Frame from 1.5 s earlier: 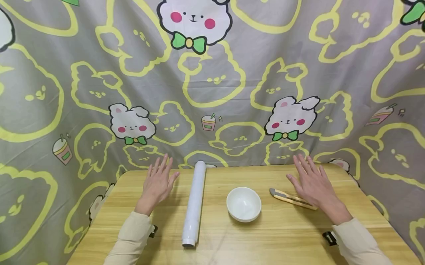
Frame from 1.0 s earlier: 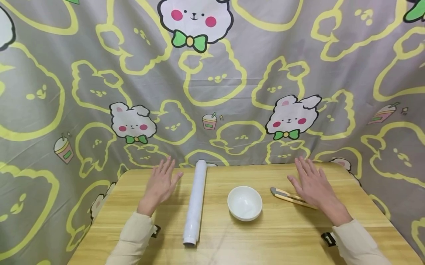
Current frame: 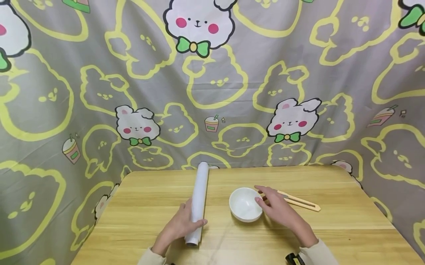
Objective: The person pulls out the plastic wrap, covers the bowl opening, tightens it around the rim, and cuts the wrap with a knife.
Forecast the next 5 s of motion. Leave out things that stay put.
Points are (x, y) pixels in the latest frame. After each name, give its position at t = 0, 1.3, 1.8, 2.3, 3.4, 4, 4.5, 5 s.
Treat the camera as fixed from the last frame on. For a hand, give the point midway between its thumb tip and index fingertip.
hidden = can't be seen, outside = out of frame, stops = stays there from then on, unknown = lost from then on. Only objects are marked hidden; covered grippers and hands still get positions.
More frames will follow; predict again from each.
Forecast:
roll of plastic wrap: (199, 202) (220, 183) (231, 179) (236, 179) (231, 180) stops
white bowl: (246, 205) (242, 211) (236, 210) (231, 209) stops
left hand: (200, 209) (200, 193) (208, 182) (212, 180) (224, 179) stops
right hand: (256, 193) (251, 200) (247, 201) (242, 200) (239, 178) (242, 178) stops

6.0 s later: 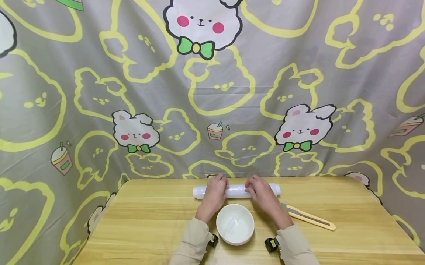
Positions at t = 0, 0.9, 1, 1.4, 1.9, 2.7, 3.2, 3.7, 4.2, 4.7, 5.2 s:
left hand: (227, 187) (228, 190) (228, 190) (229, 190) (225, 190) (227, 189) (226, 189) (227, 189) (225, 188) (213, 188) (228, 191)

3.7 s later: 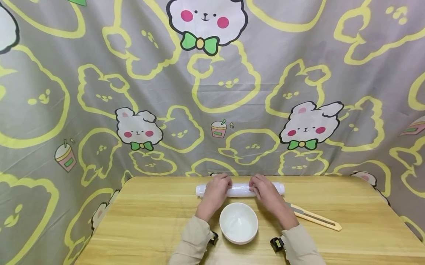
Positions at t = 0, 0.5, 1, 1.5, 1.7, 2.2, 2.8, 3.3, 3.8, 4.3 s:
left hand: (231, 187) (229, 187) (216, 187) (231, 190) stops

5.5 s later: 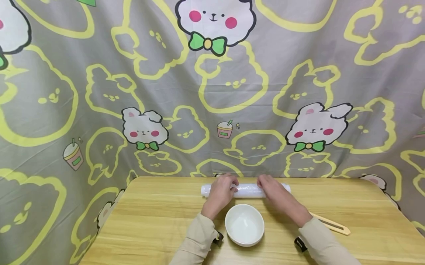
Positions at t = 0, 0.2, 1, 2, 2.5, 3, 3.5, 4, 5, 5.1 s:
left hand: (238, 189) (239, 188) (249, 189) (238, 183) (234, 186) (226, 182) (224, 189) (218, 182) (212, 165) (212, 163)
right hand: (263, 187) (262, 187) (265, 187) (263, 183) (267, 183) (268, 184) (273, 181) (272, 178) (274, 162) (275, 160)

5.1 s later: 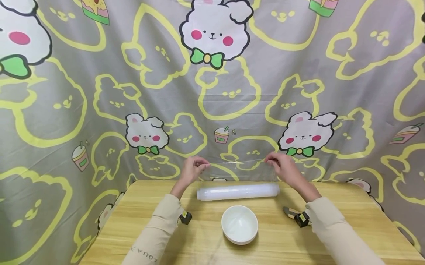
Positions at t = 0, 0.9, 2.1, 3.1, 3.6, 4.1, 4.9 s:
roll of plastic wrap: (238, 192) (239, 198) (240, 202) stops
left hand: (210, 166) (206, 151) (204, 157) outside outside outside outside
right hand: (268, 163) (272, 145) (285, 153) (312, 256) outside unknown

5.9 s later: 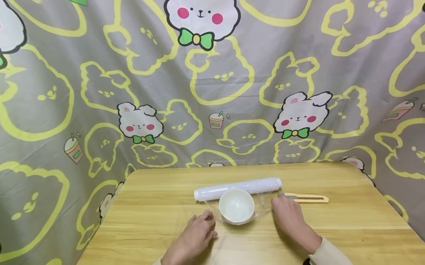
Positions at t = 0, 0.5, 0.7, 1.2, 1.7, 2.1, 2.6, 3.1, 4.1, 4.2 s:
roll of plastic wrap: (238, 187) (238, 187) (238, 187) (238, 187) (238, 187) (238, 187) (237, 187) (236, 188) (251, 199) (253, 200)
white bowl: (236, 206) (236, 206) (236, 206) (237, 206) (236, 206) (236, 206) (236, 206) (236, 207) (226, 199) (227, 199)
left hand: (217, 234) (218, 221) (221, 217) (221, 210) (222, 207) (219, 207) (213, 214) (226, 223) (221, 205) (221, 204)
right hand: (281, 209) (265, 204) (261, 206) (254, 203) (250, 204) (253, 201) (260, 178) (244, 182) (253, 195) (255, 196)

